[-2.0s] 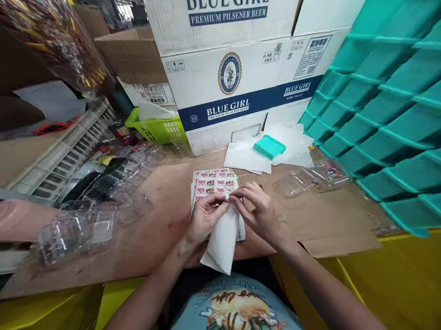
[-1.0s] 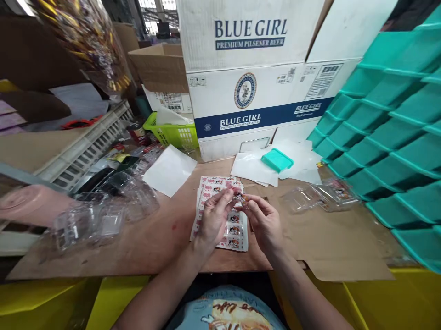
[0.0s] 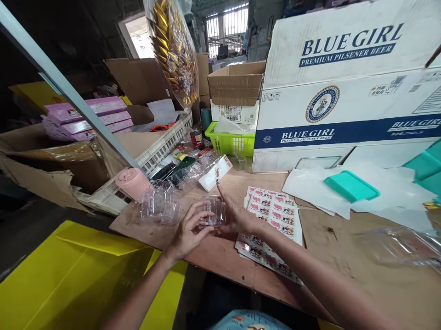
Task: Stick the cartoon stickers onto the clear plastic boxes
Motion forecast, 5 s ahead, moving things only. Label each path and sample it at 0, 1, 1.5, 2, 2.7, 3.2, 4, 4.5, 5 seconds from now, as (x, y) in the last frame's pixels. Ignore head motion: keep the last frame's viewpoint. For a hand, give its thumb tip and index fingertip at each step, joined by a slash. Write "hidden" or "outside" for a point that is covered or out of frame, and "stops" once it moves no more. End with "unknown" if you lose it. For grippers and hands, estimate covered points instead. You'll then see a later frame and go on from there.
cartoon sticker: (218, 175) (299, 180) (293, 230) (291, 234) (287, 232) (287, 231) (286, 231) (285, 220) hidden
clear plastic box: (214, 212) (269, 217) (282, 229) (286, 226) (286, 224) (287, 224) (285, 226) (288, 223) (385, 245)
left hand: (210, 225)/(214, 215) (270, 220)/(275, 220) (287, 234)/(282, 220) (289, 236)/(287, 225) (289, 236)/(290, 226) (289, 237)/(291, 226) (276, 222)/(283, 225) (284, 224)/(285, 223) (262, 198)/(260, 188)
right hand: (219, 234)/(217, 187) (295, 221)/(296, 192) (348, 270)/(299, 239) (337, 269)/(297, 241) (323, 265)/(293, 240) (323, 263)/(295, 239) (311, 256)/(290, 237) (290, 258)/(296, 226) (388, 259)/(408, 236)

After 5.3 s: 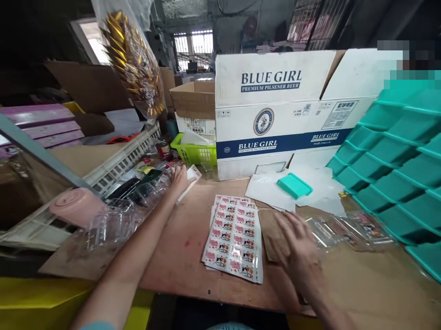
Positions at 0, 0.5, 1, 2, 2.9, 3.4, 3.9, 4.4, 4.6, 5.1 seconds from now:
white sticker backing sheet: (187, 182) (196, 191) (242, 243) (243, 241) (185, 198) stops
cartoon sticker: (196, 171) (218, 189) (263, 227) (270, 215) (259, 215) (245, 213) (243, 235) stops
clear plastic box: (164, 211) (164, 211) (164, 211) (164, 211) (164, 211) (159, 215) (226, 229) (237, 234) stops
left hand: (194, 178)/(188, 170) (210, 184)/(211, 182) (250, 221)/(247, 215) (244, 218)/(242, 217) (260, 223)/(261, 209) (178, 214)/(174, 216) (229, 233)/(227, 223) (245, 244)/(242, 232) stops
right hand: (272, 236)/(275, 214) (257, 225)/(252, 206) (260, 219)/(264, 226) (279, 208)/(278, 214) (270, 222)/(269, 223) (255, 232)/(255, 221) (261, 272)/(253, 240) (261, 274)/(253, 247) (258, 273)/(252, 247) (258, 271)/(253, 246)

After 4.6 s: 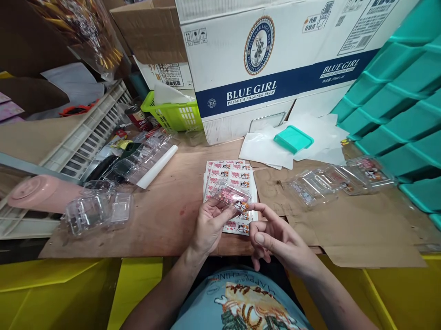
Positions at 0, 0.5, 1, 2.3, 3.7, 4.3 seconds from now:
white sticker backing sheet: (158, 166) (158, 166) (158, 166) (158, 166) (158, 166) (241, 136)
clear plastic box: (230, 197) (230, 197) (229, 196) (226, 195) (307, 187) (311, 188)
left hand: (238, 207)/(236, 194) (238, 207)/(235, 195) (238, 207)/(235, 195) (226, 195)/(229, 196) (213, 168)/(210, 155) (231, 149)/(234, 150)
right hand: (254, 234)/(248, 209) (254, 232)/(249, 208) (251, 229)/(246, 208) (248, 221)/(249, 194) (310, 171)/(315, 152) (290, 137)/(296, 130)

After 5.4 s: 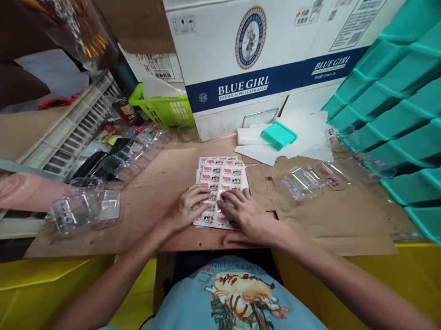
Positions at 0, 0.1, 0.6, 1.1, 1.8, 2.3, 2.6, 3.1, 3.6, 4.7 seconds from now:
cartoon sticker sheet: (219, 191) (220, 190) (203, 193) (202, 207) (209, 194) (205, 188) (208, 192) (195, 178) stops
cartoon sticker sheet: hidden hidden (228, 190) (232, 199) stops
cartoon sticker: hidden hidden hidden hidden hidden (186, 181) (189, 173) (196, 171) (215, 151) (210, 125)
clear plastic box: hidden hidden hidden hidden hidden hidden hidden hidden (138, 143) (201, 181)
left hand: (210, 201)/(217, 193) (208, 206)/(216, 199) (188, 203)/(191, 202) (185, 192)/(184, 188) (191, 187)/(190, 185) (185, 185)/(191, 183) (188, 187)/(192, 186) (182, 164)/(199, 163) (162, 146)/(149, 131) (193, 170)/(199, 168)
right hand: (221, 228)/(218, 201) (223, 228)/(219, 209) (204, 222)/(208, 227) (190, 175)/(192, 179) (192, 163)/(201, 169) (188, 183)/(184, 185) (194, 171)/(195, 176) (203, 174)/(202, 172) (222, 157)/(219, 157) (202, 186)/(211, 143)

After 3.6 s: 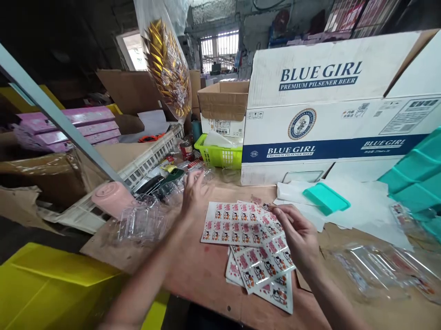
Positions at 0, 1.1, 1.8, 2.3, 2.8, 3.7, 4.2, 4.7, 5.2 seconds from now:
cartoon sticker: (265, 204) (265, 182) (266, 249) (265, 247) stops
clear plastic box: (198, 180) (248, 231) (261, 241) stops
left hand: (214, 186)/(208, 172) (240, 216)/(245, 215) (271, 255)/(271, 244) (271, 257)/(271, 244) (270, 257)/(270, 244) (260, 243)/(266, 241) (256, 237)/(264, 241) (256, 238)/(265, 239) (257, 241)/(267, 241)
right hand: (272, 213)/(268, 211) (250, 236)/(263, 197) (293, 298)/(278, 259) (289, 291)/(276, 259) (287, 288)/(275, 255) (284, 281)/(274, 252) (274, 278)/(273, 253) (275, 267)/(272, 252) (276, 253)/(278, 262)

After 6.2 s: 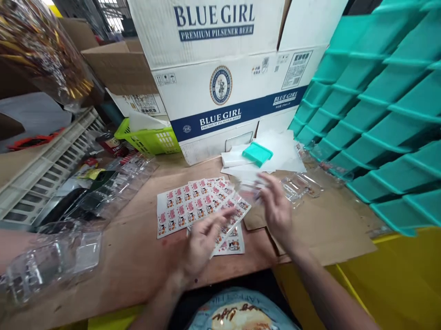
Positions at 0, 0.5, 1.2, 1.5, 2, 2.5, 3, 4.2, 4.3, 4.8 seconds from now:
cartoon sticker sheet: (185, 207) (185, 207) (185, 204) (190, 205) (207, 204) (207, 204) (212, 207) (188, 187) stops
cartoon sticker sheet: (224, 220) (217, 223) (207, 228) stops
cartoon sticker: (251, 190) (264, 177) (276, 164) stops
clear plastic box: (251, 190) (281, 161) stops
cartoon sticker: hidden hidden hidden hidden (199, 215) (200, 217) (223, 187) (203, 173) (210, 167) (181, 159)
clear plastic box: hidden hidden hidden hidden hidden hidden hidden (141, 166) (156, 175) (177, 190)
left hand: (221, 218)/(224, 208) (211, 231)/(208, 213) (170, 208)/(166, 194) (176, 199)/(179, 199) (199, 218)/(199, 213) (198, 221)/(201, 220) (200, 224)/(199, 216) (158, 175)/(144, 156) (160, 187)/(154, 162) (164, 204)/(170, 174)
right hand: (262, 185)/(257, 172) (242, 192)/(241, 185) (188, 198)/(186, 181) (194, 182)/(193, 181) (203, 218)/(194, 213) (202, 221)/(198, 219) (226, 187)/(225, 193) (203, 211)/(207, 182) (209, 204)/(213, 177) (179, 202)/(183, 159)

